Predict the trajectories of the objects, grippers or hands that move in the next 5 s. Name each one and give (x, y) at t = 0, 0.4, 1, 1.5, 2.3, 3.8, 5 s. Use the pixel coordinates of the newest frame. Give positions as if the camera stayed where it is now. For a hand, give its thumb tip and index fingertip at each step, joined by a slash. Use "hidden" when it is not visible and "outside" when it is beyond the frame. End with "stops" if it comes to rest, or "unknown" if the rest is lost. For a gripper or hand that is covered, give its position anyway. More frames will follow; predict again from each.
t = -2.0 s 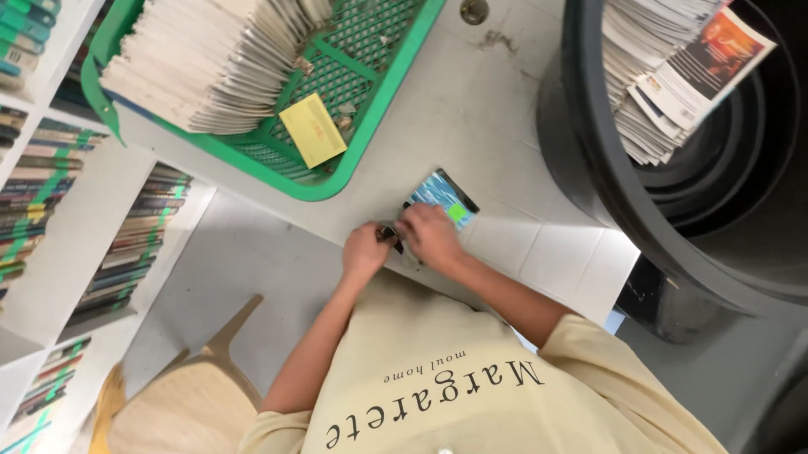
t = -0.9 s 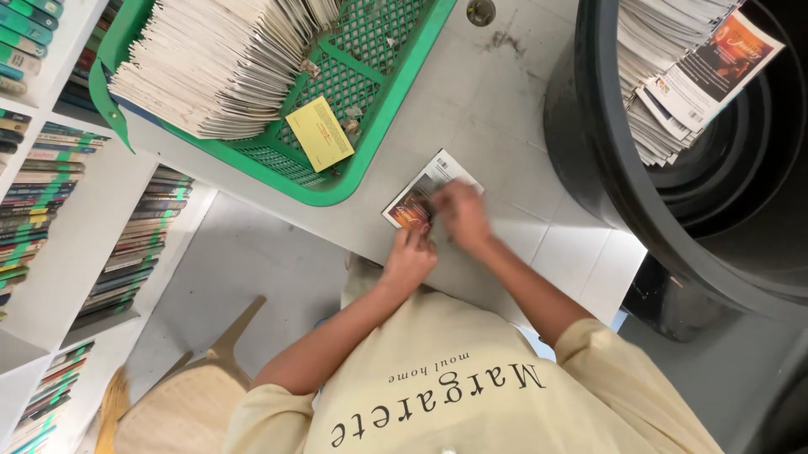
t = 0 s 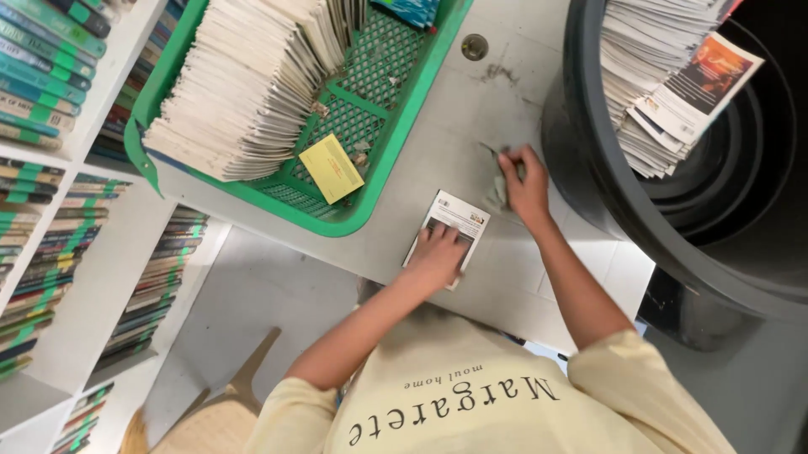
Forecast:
blue and black Baptism booklet: (447, 238) (453, 253) (440, 228) (442, 232) (441, 202) (750, 38) (709, 89)
gray-green cleaning rag: (501, 184) (541, 238) (424, 232) (447, 175) (437, 190) (737, 156) (479, 1)
left hand: (457, 274)/(462, 248) (464, 243)/(475, 212) (404, 255)/(401, 248) (413, 241)/(406, 258) (370, 224)/(386, 221) (701, 84)/(730, 44) (398, 61)/(399, 34)
right hand: (499, 158)/(505, 160) (548, 217)/(550, 224) (422, 225)/(422, 221) (441, 176)/(441, 179) (423, 207)/(418, 203) (730, 92)/(731, 108) outside

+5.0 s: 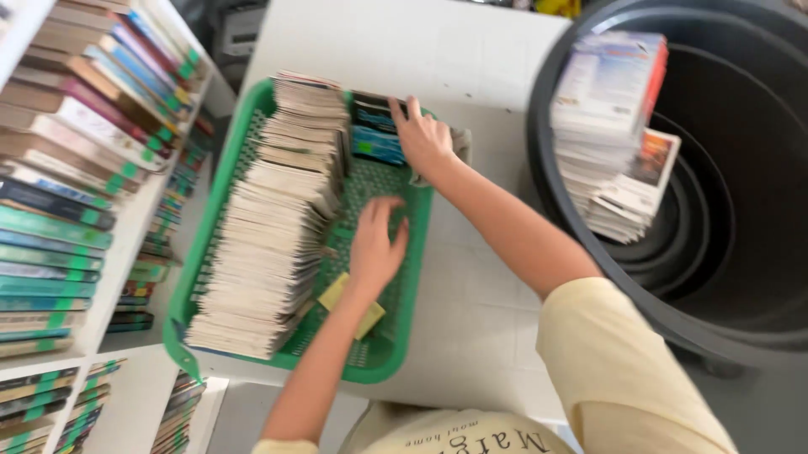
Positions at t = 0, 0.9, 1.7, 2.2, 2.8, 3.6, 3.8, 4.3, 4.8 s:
blue and black Baptism booklet: (379, 130) (388, 128) (480, 330) (470, 341) (474, 332) (478, 338) (472, 335) (453, 356) (483, 340)
gray-green cleaning rag: (454, 149) (401, 168) (473, 335) (476, 280) (467, 320) (570, 344) (516, 338) (462, 310) (554, 318)
left hand: (404, 225)/(402, 204) (384, 226)/(380, 201) (452, 341)/(446, 320) (450, 361)/(432, 349) (450, 356)/(432, 346) (489, 315)/(476, 301) (443, 328)/(434, 330) (427, 358)/(421, 356) (471, 380)/(471, 382)
right hand: (411, 130)/(394, 99) (387, 131)/(390, 123) (475, 329)/(479, 311) (475, 274)/(474, 278) (462, 309)/(460, 313) (573, 329)/(574, 328) (510, 320)/(513, 317) (453, 311)/(453, 310) (556, 298)/(557, 294)

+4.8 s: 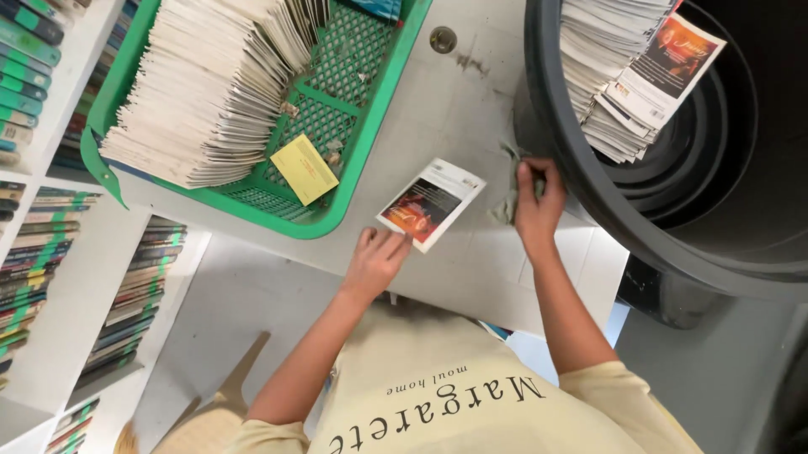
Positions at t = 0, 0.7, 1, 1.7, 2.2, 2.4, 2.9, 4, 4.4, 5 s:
blue and black Baptism booklet: (432, 204) (418, 218) (423, 232) (424, 224) (409, 247) (407, 240) (399, 242) (415, 213) (388, 211) (380, 153)
gray-green cleaning rag: (513, 192) (389, 231) (449, 144) (497, 216) (438, 160) (406, 252) (410, 194) (472, 151) (432, 135) (462, 106)
left hand: (409, 239)/(411, 243) (405, 261)/(405, 266) (419, 286)/(419, 263) (400, 214)/(394, 212) (376, 254)/(362, 258) (376, 249)/(362, 255) (380, 253)/(346, 229) (397, 235)/(403, 216) (357, 249)/(354, 219) (340, 157)/(343, 134)
right hand: (519, 168)/(522, 165) (381, 240)/(384, 230) (442, 132)/(451, 130) (500, 195)/(504, 194) (444, 169)/(445, 151) (403, 262)/(405, 248) (397, 196)/(414, 182) (469, 142)/(479, 144) (426, 137)/(424, 133) (461, 78)/(465, 83)

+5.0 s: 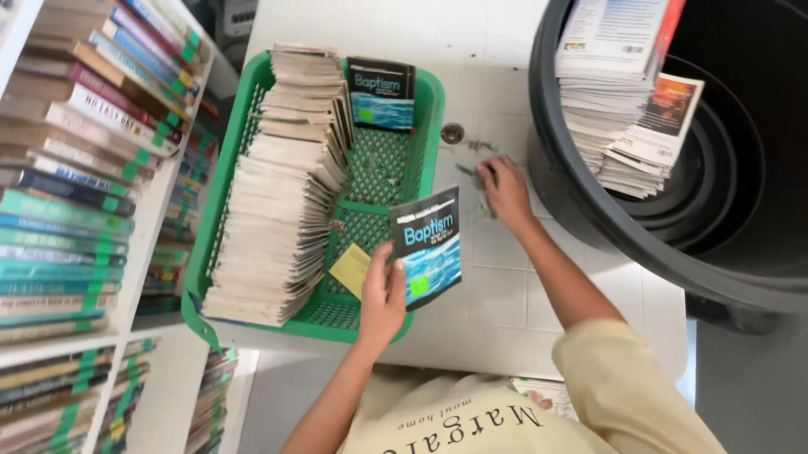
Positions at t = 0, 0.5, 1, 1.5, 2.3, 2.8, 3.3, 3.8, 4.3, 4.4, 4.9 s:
blue and black Baptism booklet: (427, 248) (558, 163) (639, 97) (611, 117) (653, 121) stops
blue and black Baptism booklet: (380, 96) (380, 96) (380, 96) (380, 96) (380, 96) (360, 80) (469, 226) (463, 272) (465, 274) (466, 278) (475, 281)
gray-green cleaning rag: (482, 187) (582, 275) (701, 150) (644, 157) (424, 86) (418, 96) (538, 250) (457, 283) (459, 279) (483, 232) (572, 284)
left hand: (400, 266)/(396, 244) (576, 225)/(592, 181) (661, 100)/(684, 77) (666, 109)/(686, 91) (359, 173)/(354, 151) (373, 161)/(369, 138) (456, 248)/(464, 248) (471, 324)/(467, 317) (467, 332)/(469, 315) (467, 334)/(470, 317) (482, 276)/(503, 246)
right hand: (478, 165)/(480, 167) (540, 269)/(561, 195) (669, 118)/(672, 107) (614, 144)/(628, 141) (378, 86)/(360, 54) (354, 80)/(359, 80) (519, 234)/(526, 209) (449, 284)/(450, 272) (448, 273)/(454, 277) (477, 212)/(479, 218) (574, 268)/(577, 268)

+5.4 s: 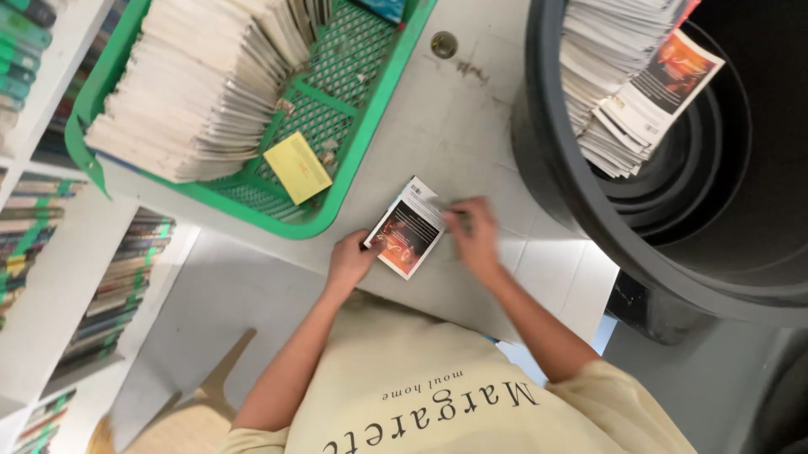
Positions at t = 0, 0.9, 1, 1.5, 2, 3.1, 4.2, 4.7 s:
blue and black Baptism booklet: (408, 227) (405, 229) (401, 217) (389, 226) (386, 230) (406, 228) (412, 231) (384, 184)
gray-green cleaning rag: (452, 218) (441, 221) (455, 259) (390, 230) (416, 214) (447, 145) (430, 161) (487, 150)
left hand: (385, 244)/(375, 248) (379, 240)/(369, 238) (376, 240)/(367, 241) (397, 271)/(397, 272) (396, 271)/(392, 271) (372, 232)/(365, 233) (387, 247)/(372, 243) (397, 232)/(395, 235)
right hand: (446, 211)/(451, 207) (439, 219)/(442, 217) (440, 267)/(443, 262) (360, 250)/(370, 241) (405, 209)/(410, 207) (455, 123)/(447, 134) (426, 158)/(429, 158) (487, 133)/(489, 135)

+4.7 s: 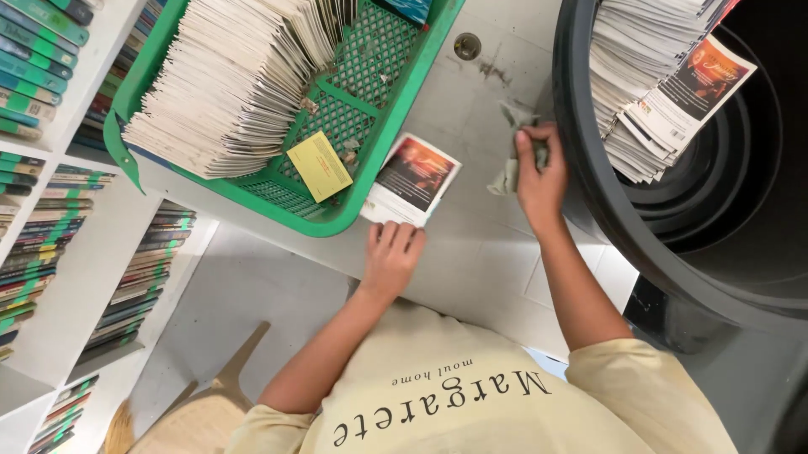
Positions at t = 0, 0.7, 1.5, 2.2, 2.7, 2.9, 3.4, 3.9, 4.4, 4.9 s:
blue and black Baptism booklet: (410, 182) (396, 221) (409, 242) (434, 211) (437, 207) (489, 172) (713, 59) (697, 87) (696, 75) (696, 75)
blue and black Baptism booklet: (410, 8) (410, 8) (410, 8) (410, 8) (410, 8) (410, 8) (410, 8) (410, 8) (410, 8) outside
gray-green cleaning rag: (518, 151) (396, 180) (473, 123) (452, 182) (487, 247) (530, 259) (718, 150) (731, 130) (473, 10) (437, 1)
left hand: (423, 230)/(421, 233) (407, 285)/(409, 261) (412, 234)/(409, 191) (425, 195)/(428, 189) (440, 169)/(445, 164) (512, 123)/(516, 116) (767, 47)/(757, 41) (789, 22)/outside outside (375, 108)/(377, 95)
right hand: (519, 134)/(520, 136) (386, 179)/(386, 175) (485, 106)/(485, 107) (453, 154)/(450, 155) (469, 219)/(472, 214) (517, 215)/(521, 209) (706, 103)/(716, 97) (734, 90)/(745, 97) outside outside

